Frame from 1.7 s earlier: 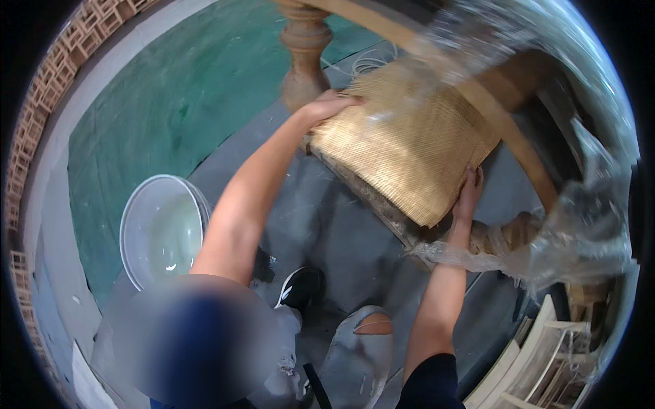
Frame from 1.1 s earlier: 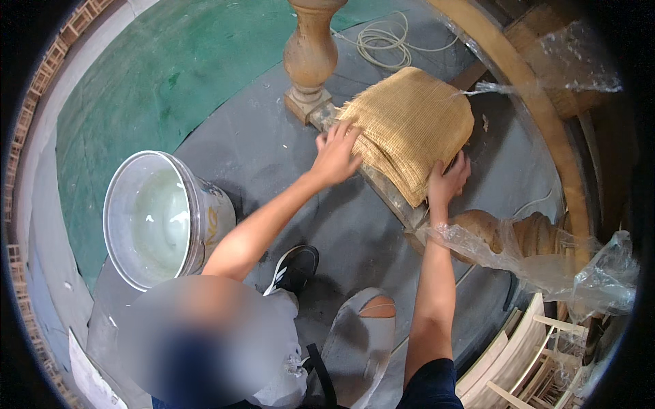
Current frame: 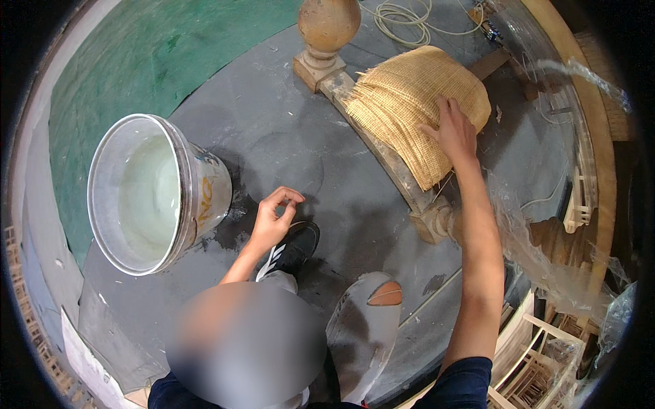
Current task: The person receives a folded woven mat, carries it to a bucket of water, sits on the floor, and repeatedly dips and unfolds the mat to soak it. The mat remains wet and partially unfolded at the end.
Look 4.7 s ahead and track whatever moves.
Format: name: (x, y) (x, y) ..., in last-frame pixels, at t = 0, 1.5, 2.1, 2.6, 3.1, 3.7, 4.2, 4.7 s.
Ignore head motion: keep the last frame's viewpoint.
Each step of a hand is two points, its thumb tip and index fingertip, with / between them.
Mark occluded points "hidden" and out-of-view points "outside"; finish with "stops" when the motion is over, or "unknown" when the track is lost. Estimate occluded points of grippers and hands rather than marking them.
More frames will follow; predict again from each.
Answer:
thin bunch of woven cane mats: hidden (433, 81) (472, 60) (436, 116) (421, 132) (437, 109) (464, 77) (471, 104)
white plastic bucket: (154, 194) (154, 194) (154, 194) (154, 194) (154, 194) (154, 194) (154, 194) (142, 206)
left hand: (295, 204)/(301, 200) (295, 206)/(302, 204) (293, 203)/(302, 200) (384, 181)/(362, 154) (386, 160)/(395, 154) (377, 128)/(397, 128) (202, 174)/(178, 159) (199, 184)/(182, 189)
right hand: (433, 119)/(443, 99) (455, 115)/(459, 102) (533, 119)/(533, 82) (518, 150)/(533, 125) (470, 195)/(467, 165) (487, 154)/(497, 127) (527, 122)/(536, 100) (528, 131)/(542, 111)

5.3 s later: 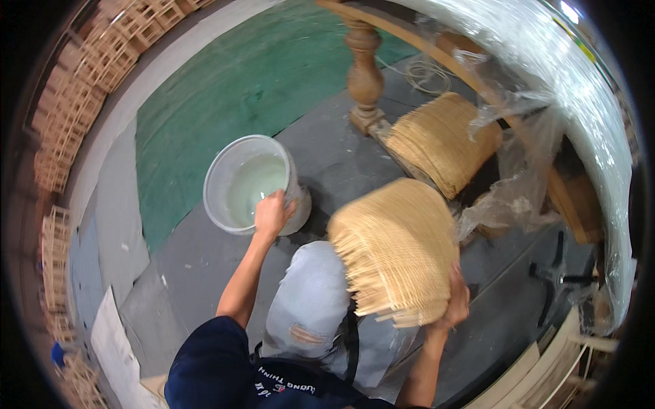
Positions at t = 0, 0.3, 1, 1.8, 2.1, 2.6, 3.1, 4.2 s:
thin bunch of woven cane mats: (397, 248) (435, 294) (455, 269) (527, 241) (623, 220) hidden hidden (110, 2)
white plastic bucket: (254, 186) (258, 187) (271, 180) (266, 195) (243, 167) (229, 160) stops
left hand: (292, 204)/(279, 200) (294, 211)/(282, 205) (317, 189)/(312, 185) (307, 193)/(292, 160) (302, 116)/(312, 85) (130, 8)/outside unknown
right hand: (443, 282)/(451, 269) (465, 320)/(485, 310) (512, 334)/(518, 329) (584, 333)/(592, 309) unknown

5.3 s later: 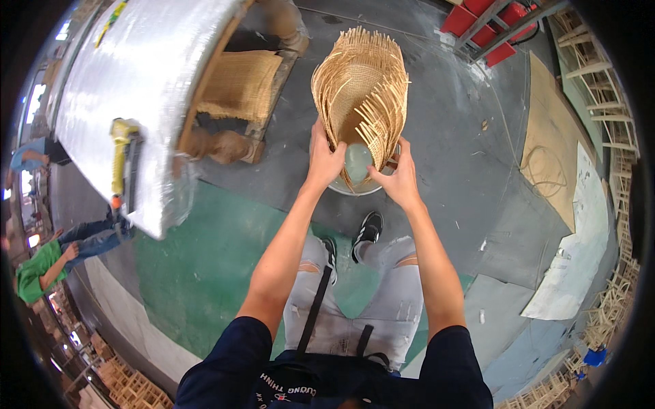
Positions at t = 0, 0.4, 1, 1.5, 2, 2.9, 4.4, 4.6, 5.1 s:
thin bunch of woven cane mats: (360, 100) (352, 126) (357, 134) (355, 135) (354, 136) (362, 183) (365, 124) (350, 123) (356, 119)
left hand: (342, 138)/(329, 112) (339, 149)/(334, 129) (345, 141)/(339, 123) (345, 154)/(334, 141) (333, 148)/(330, 135) (329, 196)/(330, 173) (346, 159)/(341, 132) (344, 149)/(332, 122) (347, 148)/(333, 121)
right hand: (369, 166)/(395, 131) (388, 146)/(382, 133) (380, 132)/(383, 134) (358, 155)/(379, 141) (383, 156)/(385, 142) (389, 210)/(397, 194) (364, 173)/(395, 144) (355, 155)/(390, 129) (365, 151)/(381, 129)

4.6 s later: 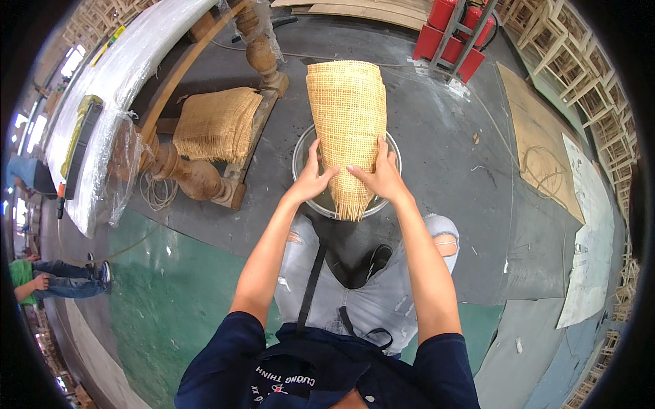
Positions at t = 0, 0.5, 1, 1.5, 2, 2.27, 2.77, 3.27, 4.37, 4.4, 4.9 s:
thin bunch of woven cane mats: (348, 133) (353, 130) (353, 170) (352, 176) (362, 204) (373, 194) (375, 188) (382, 164) (380, 213) (382, 211) (474, 125)
left hand: (343, 165)/(328, 136) (346, 167)/(329, 136) (342, 163)/(335, 159) (339, 175)/(342, 168) (320, 211)/(316, 187) (333, 218)/(324, 184) (357, 231)/(341, 181) (384, 239)/(367, 179) (364, 273)/(359, 222) (362, 270)/(355, 220) (376, 250)/(380, 234)
right hand: (357, 169)/(393, 137) (368, 169)/(383, 139) (375, 174)/(386, 162) (392, 174)/(395, 168) (412, 209)/(413, 185) (417, 217)/(420, 195) (420, 222)/(423, 202) (429, 231)/(427, 218) (427, 267)/(425, 245) (427, 267)/(425, 244) (539, 144)/(543, 133)

